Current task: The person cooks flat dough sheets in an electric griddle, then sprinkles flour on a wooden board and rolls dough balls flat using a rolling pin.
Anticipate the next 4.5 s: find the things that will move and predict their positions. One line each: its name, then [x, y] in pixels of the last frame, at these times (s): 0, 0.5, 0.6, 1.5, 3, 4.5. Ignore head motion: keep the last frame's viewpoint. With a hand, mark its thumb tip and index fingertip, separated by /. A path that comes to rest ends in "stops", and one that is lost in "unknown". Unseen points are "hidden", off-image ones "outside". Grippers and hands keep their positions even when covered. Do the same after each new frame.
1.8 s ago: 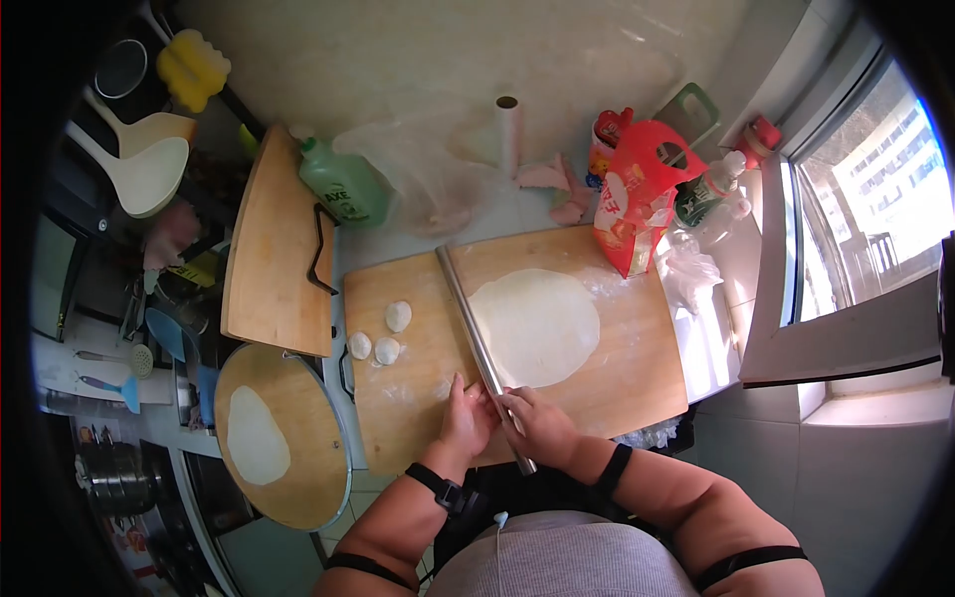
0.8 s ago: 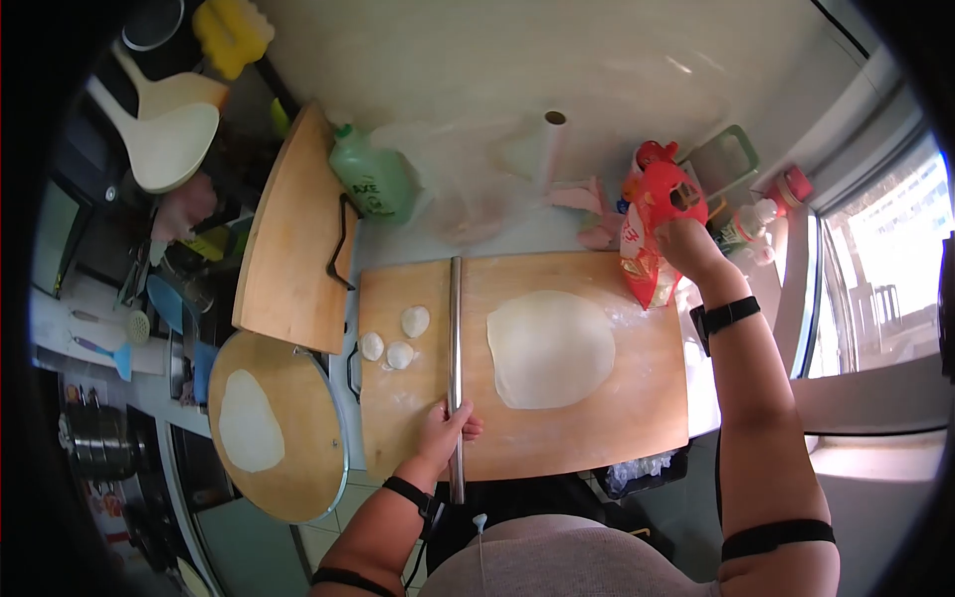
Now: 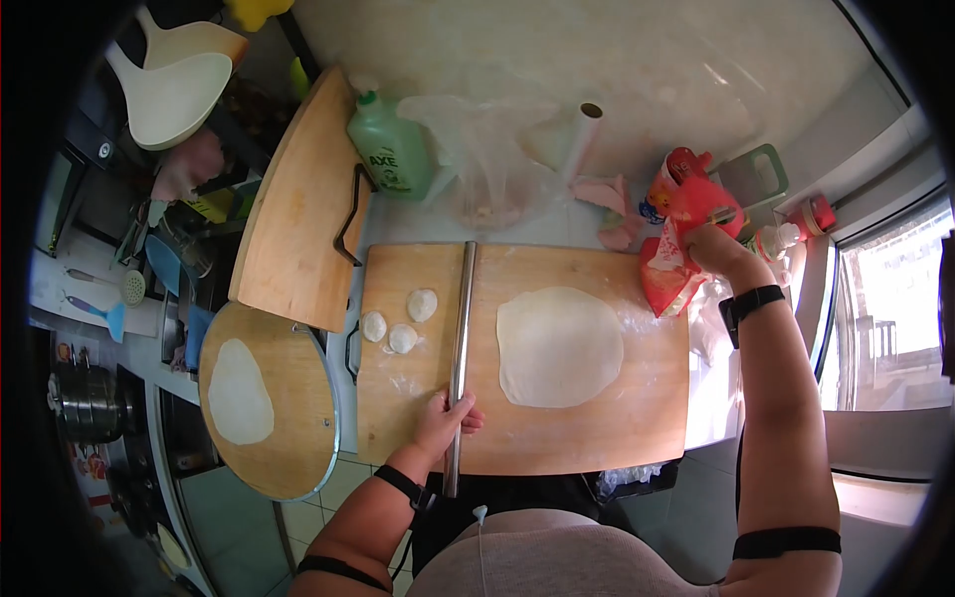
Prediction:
steel rolling pin: [461, 367] [459, 367] [460, 368] [463, 374] [590, 340] [572, 399]
left hand: [471, 393]/[470, 399] [470, 393]/[470, 397] [471, 392]/[471, 396] [473, 397]/[473, 402] [550, 417]/[563, 392] [546, 432]/[556, 399]
right hand: [692, 253]/[684, 254] [678, 264]/[682, 263] [676, 263]/[682, 262] [605, 320]/[610, 318] [635, 407]/[637, 383] [558, 436]/[563, 399]

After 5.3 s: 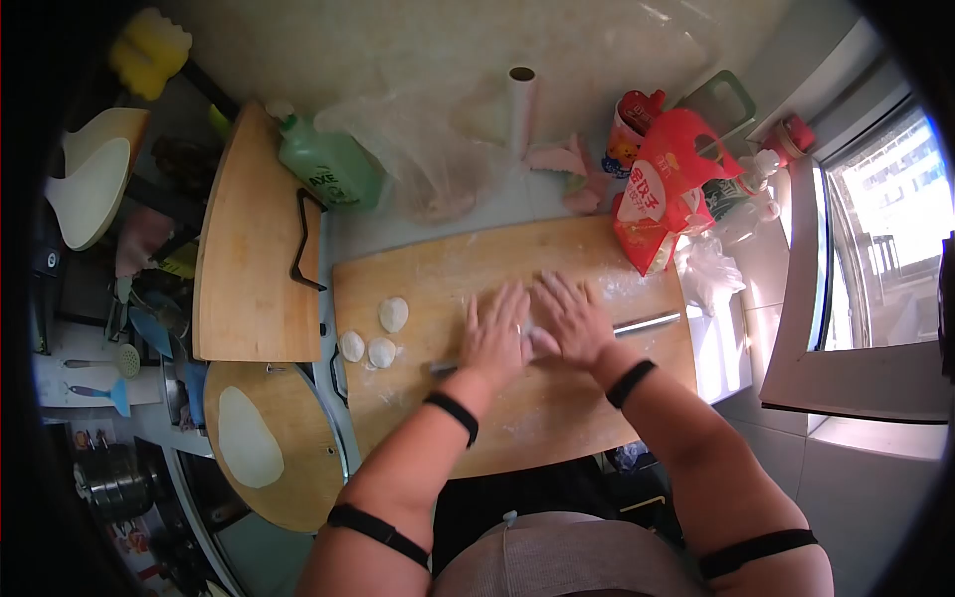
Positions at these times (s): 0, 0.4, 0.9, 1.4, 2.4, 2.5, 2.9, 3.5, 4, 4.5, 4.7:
steel rolling pin: [555, 345] [558, 338] [599, 325] [484, 369] [576, 342] [574, 342] [568, 358] [563, 329] [587, 327] [498, 388] [513, 379]
round dough sheet: [533, 331] [525, 322] [590, 294] [556, 326] [577, 305] [569, 300] [560, 309] [560, 290] [587, 303] [564, 339] [564, 339]
left hand: [527, 343]/[524, 299] [515, 314]/[487, 265] [508, 370]/[493, 326] [459, 380]/[495, 373] [547, 325]/[539, 302] [554, 336]/[550, 295] [563, 392]/[564, 351] [563, 312]/[555, 271] [514, 362]/[517, 347] [469, 382]/[514, 387] [481, 379]/[516, 386]
right hand: [533, 341]/[540, 288] [546, 339]/[546, 288] [601, 347]/[605, 314] [502, 450]/[510, 401] [634, 352]/[627, 324] [608, 355]/[603, 323] [558, 397]/[569, 342] [561, 320]/[573, 274] [594, 356]/[585, 322] [528, 450]/[526, 407] [568, 424]/[552, 391]

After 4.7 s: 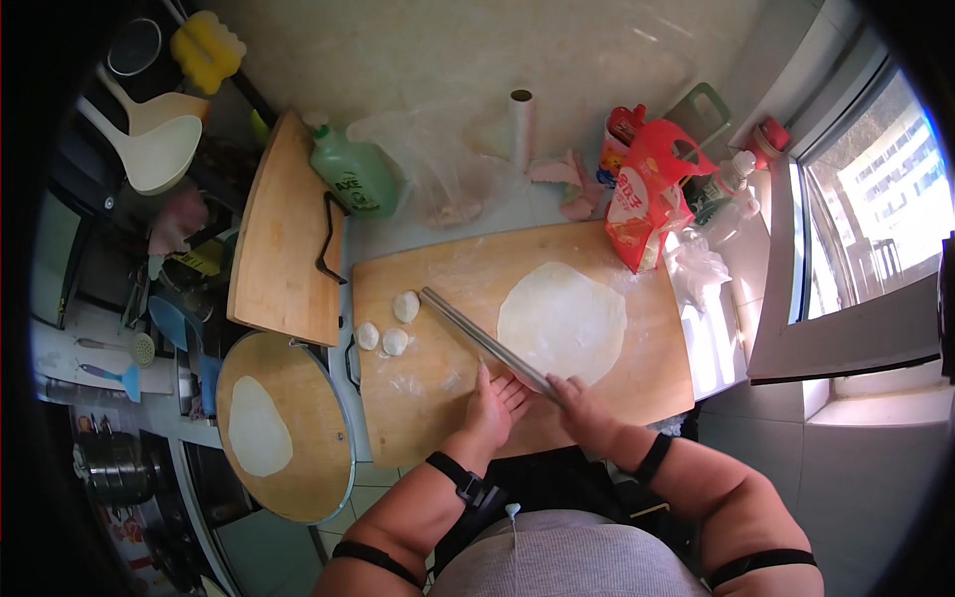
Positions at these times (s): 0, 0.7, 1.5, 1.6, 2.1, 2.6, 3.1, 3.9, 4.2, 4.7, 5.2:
steel rolling pin: [515, 364] [572, 325] [571, 354] [574, 372] [570, 384] [577, 314] [495, 382] [541, 350] [559, 341] [560, 362] [556, 362]
round dough sheet: [561, 327] [569, 296] [565, 310] [564, 320] [563, 327] [563, 296] [546, 335] [546, 335] [556, 311] [550, 324] [551, 320]
left hand: [486, 364]/[518, 374] [564, 301]/[560, 283] [574, 383]/[568, 337] [579, 412]/[575, 365] [566, 433]/[569, 386] [558, 349]/[544, 309] [467, 376]/[511, 381] [534, 387]/[537, 389] [519, 303]/[530, 300] [553, 389]/[550, 347] [549, 387]/[552, 344]
right hand: [566, 408]/[551, 375] [604, 317]/[598, 288] [568, 383]/[578, 333] [574, 416]/[582, 363] [580, 434]/[579, 384] [591, 332]/[576, 308] [523, 437]/[522, 395] [615, 362]/[593, 345] [606, 339]/[596, 311] [551, 392]/[559, 342] [551, 389]/[559, 338]

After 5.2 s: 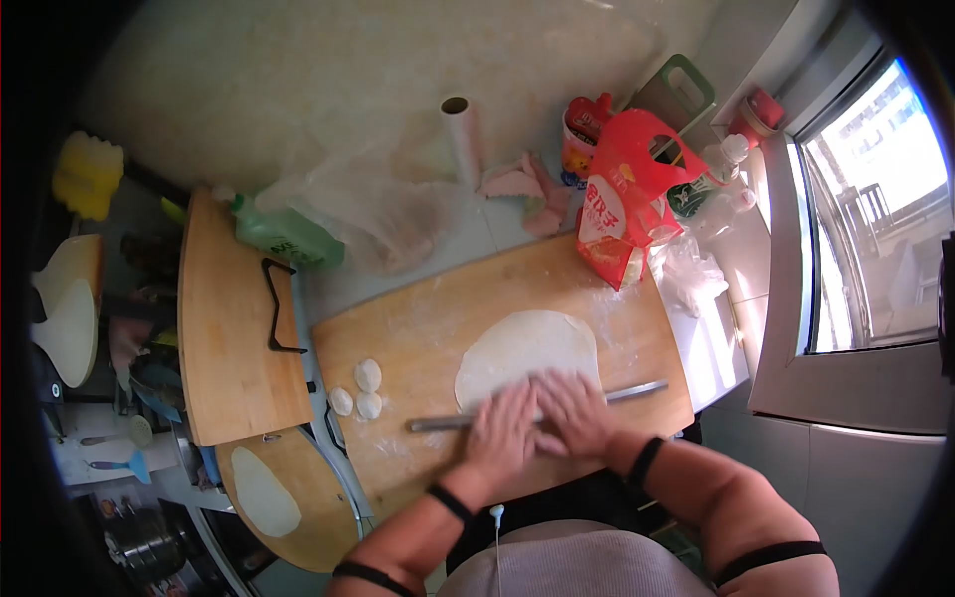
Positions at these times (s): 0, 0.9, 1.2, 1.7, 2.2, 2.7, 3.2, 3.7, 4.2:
steel rolling pin: [539, 409] [539, 352] [514, 400] [452, 427] [494, 393] [524, 387] [534, 426] [530, 432] [516, 334]
round dough sheet: [528, 358] [526, 334] [539, 360] [517, 377] [516, 375] [523, 353] [518, 366] [517, 368] [511, 324]
left hand: [535, 433]/[531, 390] [547, 396]/[529, 354] [465, 436]/[486, 423] [454, 446]/[489, 440] [502, 440]/[503, 439] [484, 353]/[504, 346] [542, 466]/[533, 425] [538, 466]/[530, 426] [509, 355]/[495, 313]
right hand: [537, 438]/[539, 384] [565, 365]/[550, 338] [535, 451]/[521, 422] [495, 506]/[495, 456] [584, 438]/[560, 411] [609, 374]/[590, 350] [542, 463]/[540, 413] [543, 473]/[541, 421] [553, 344]/[533, 319]

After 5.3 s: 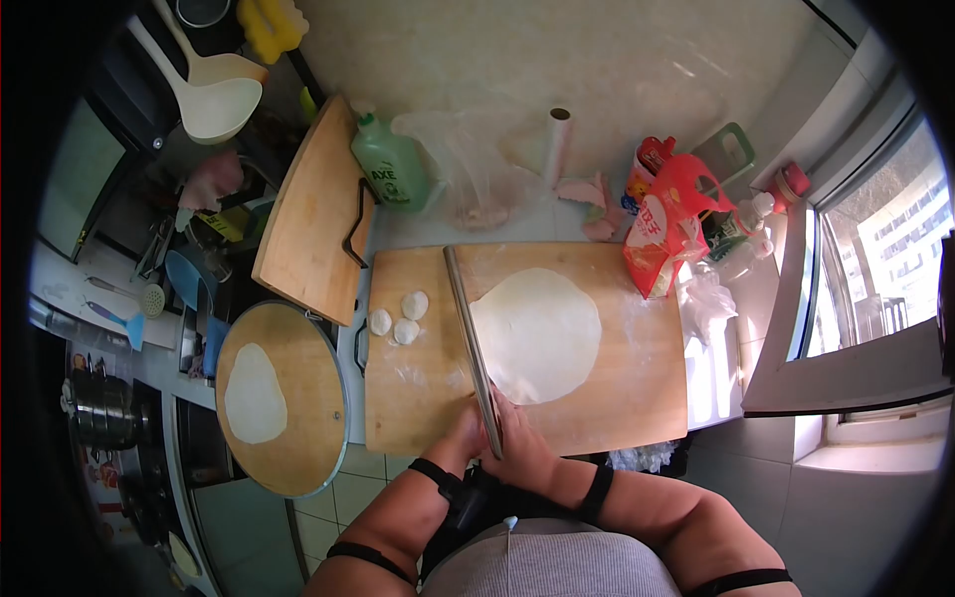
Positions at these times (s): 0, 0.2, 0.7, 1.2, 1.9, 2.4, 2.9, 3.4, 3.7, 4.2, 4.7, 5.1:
steel rolling pin: [475, 354] [471, 355] [543, 340] [611, 308] [613, 319] stops
round dough sheet: [537, 336] [537, 336] [525, 342] [512, 354] [508, 358] [490, 363] [276, 377] [302, 367] [293, 369] stops
small dough ball: [415, 306] [415, 306] [415, 306] [415, 306] [415, 306] [415, 306] [415, 306] [415, 306] [415, 306] [439, 323] [516, 359] [543, 361]
small dough ball: [380, 321] [380, 321] [380, 321] [380, 321] [380, 321] [380, 321] [380, 321] [380, 321] [380, 321] [392, 324] [401, 346] [484, 366]
small dough ball: [406, 331] [406, 331] [406, 331] [406, 331] [406, 331] [406, 331] [406, 331] [406, 331] [406, 331] [426, 347] [480, 371] hidden
left hand: [483, 387]/[502, 392] [502, 388]/[507, 389] [490, 387]/[496, 386] [494, 409]/[496, 410] [487, 415]/[490, 417] [443, 406]/[448, 404] [210, 389]/[213, 386] [271, 430]/[270, 428] [284, 423]/[278, 414] [393, 336]/[392, 316] [402, 356]/[400, 335] [493, 377]/[484, 355]
right hand: [485, 448]/[498, 391] [480, 451]/[476, 398] [579, 435]/[560, 408] [633, 402]/[625, 387] [568, 360]/[576, 355] [533, 376]/[533, 365] [288, 367]/[286, 364] [351, 412]/[348, 407] [407, 361]/[400, 341] [438, 353]/[429, 334] [517, 374]/[514, 347] [541, 374]/[552, 346]

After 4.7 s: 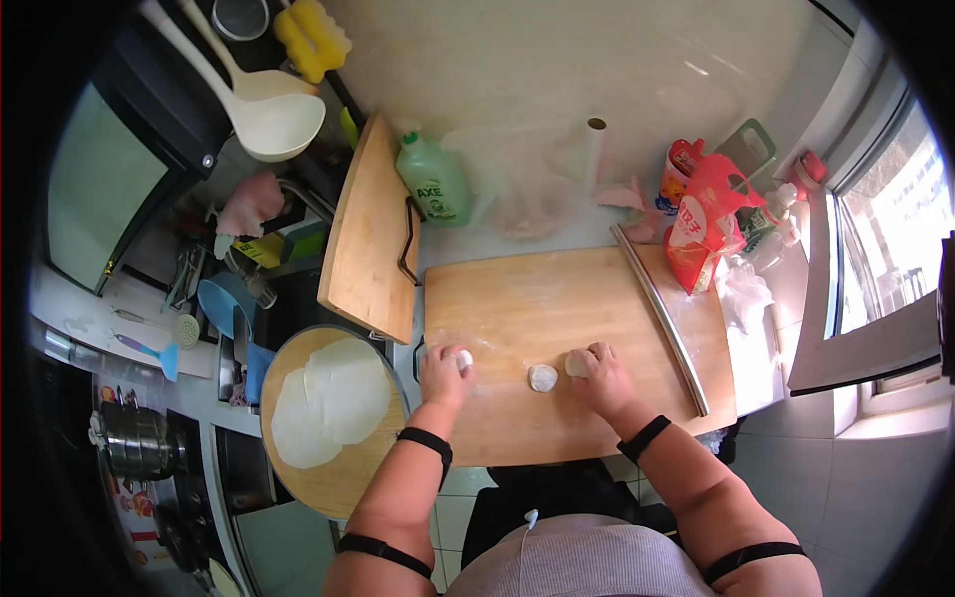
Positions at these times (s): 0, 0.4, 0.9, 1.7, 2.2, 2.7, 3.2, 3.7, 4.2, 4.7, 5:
steel rolling pin: [662, 318] [662, 318] [662, 318] [655, 305] [656, 302] [658, 304] [659, 322] [669, 330] [672, 341] [640, 347] [625, 334]
small dough ball: [576, 363] [602, 362] [622, 363] [605, 329] [605, 329] [605, 329] [605, 329] [605, 329] [610, 328] [472, 313] [472, 313]
small dough ball: [461, 360] [547, 372] [549, 377] [552, 384] [534, 377] hidden hidden hidden hidden [548, 382] [555, 387]
left hand: [463, 369]/[460, 349] [557, 382]/[546, 362] [582, 376]/[570, 335] [555, 347]/[548, 335] [537, 393]/[526, 372] [510, 372]/[514, 347] [576, 384]/[581, 357] [590, 374]/[577, 331] [616, 347]/[609, 309] [522, 359]/[521, 335] [564, 381]/[549, 365]
right hand: [579, 377]/[575, 352] [602, 375]/[611, 347] [625, 376]/[631, 345] [677, 354]/[682, 329] [673, 366]/[681, 343] [670, 366]/[679, 339] [683, 385]/[687, 363] [703, 400]/[706, 383] [709, 411]/[714, 395] [689, 406]/[691, 391] [679, 393]/[680, 377]

